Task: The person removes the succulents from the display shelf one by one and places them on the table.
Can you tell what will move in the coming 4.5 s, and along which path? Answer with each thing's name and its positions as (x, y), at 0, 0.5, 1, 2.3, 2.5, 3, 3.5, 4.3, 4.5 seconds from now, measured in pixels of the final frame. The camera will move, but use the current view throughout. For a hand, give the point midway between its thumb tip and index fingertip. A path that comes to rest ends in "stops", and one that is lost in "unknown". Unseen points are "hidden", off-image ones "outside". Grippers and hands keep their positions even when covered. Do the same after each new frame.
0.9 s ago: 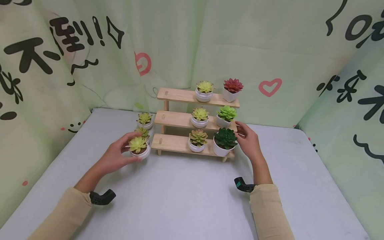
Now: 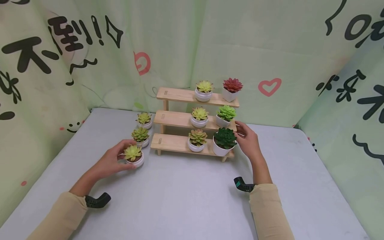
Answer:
left hand: (143, 153) (145, 155) (146, 156) (152, 142) (154, 138) (159, 131) (164, 127) (171, 122) (172, 120)

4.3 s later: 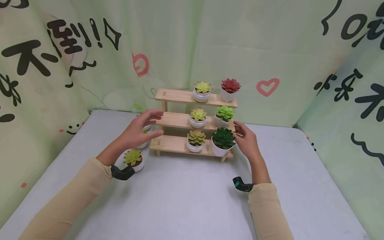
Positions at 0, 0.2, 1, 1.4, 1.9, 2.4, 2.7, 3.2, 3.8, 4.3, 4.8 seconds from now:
left hand: (169, 122) (170, 121) (172, 115) (174, 113) (178, 108) (181, 104) (183, 101) (187, 98) (191, 94) (196, 92) (200, 90)

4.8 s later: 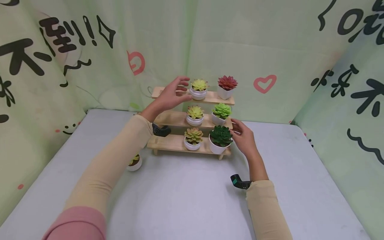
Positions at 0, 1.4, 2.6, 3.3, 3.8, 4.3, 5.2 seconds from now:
yellow-green succulent in round white pot: (199, 89) (199, 89) (195, 88) (189, 90) (187, 92) (185, 95) (181, 101)
left hand: (197, 88) (206, 88) (202, 87) (197, 90) (195, 92) (193, 95) (189, 102)

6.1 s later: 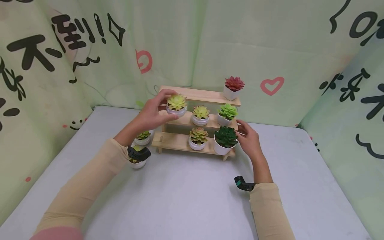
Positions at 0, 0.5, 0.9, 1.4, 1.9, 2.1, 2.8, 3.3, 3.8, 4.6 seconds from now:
yellow-green succulent in round white pot: (176, 105) (164, 105) (157, 104) (151, 104) (146, 104) (144, 105) (141, 106) (133, 109) (127, 112) (126, 116)
left hand: (184, 106) (172, 105) (164, 104) (156, 104) (152, 104) (150, 105) (146, 106) (139, 109) (133, 113) (132, 115)

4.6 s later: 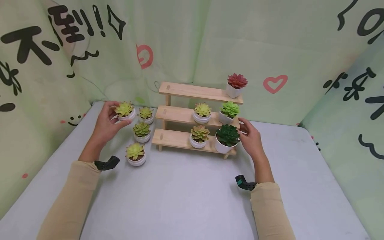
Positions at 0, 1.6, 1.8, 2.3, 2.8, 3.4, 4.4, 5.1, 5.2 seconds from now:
yellow-green succulent in round white pot: (125, 112) (124, 118) (124, 119) (124, 121) (126, 121) stops
left hand: (132, 112) (131, 118) (131, 118) (131, 119) (134, 119) (134, 119) (133, 115) (143, 109) (146, 109)

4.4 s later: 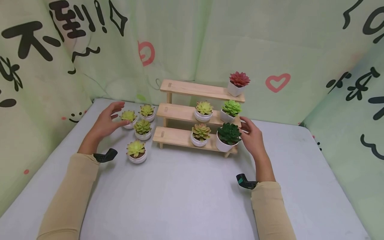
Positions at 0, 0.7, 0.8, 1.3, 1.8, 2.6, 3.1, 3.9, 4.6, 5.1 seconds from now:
left hand: (134, 112) (144, 106) (147, 106) (157, 107) (166, 106) (182, 106) (191, 106) (200, 105) (206, 107) (209, 109)

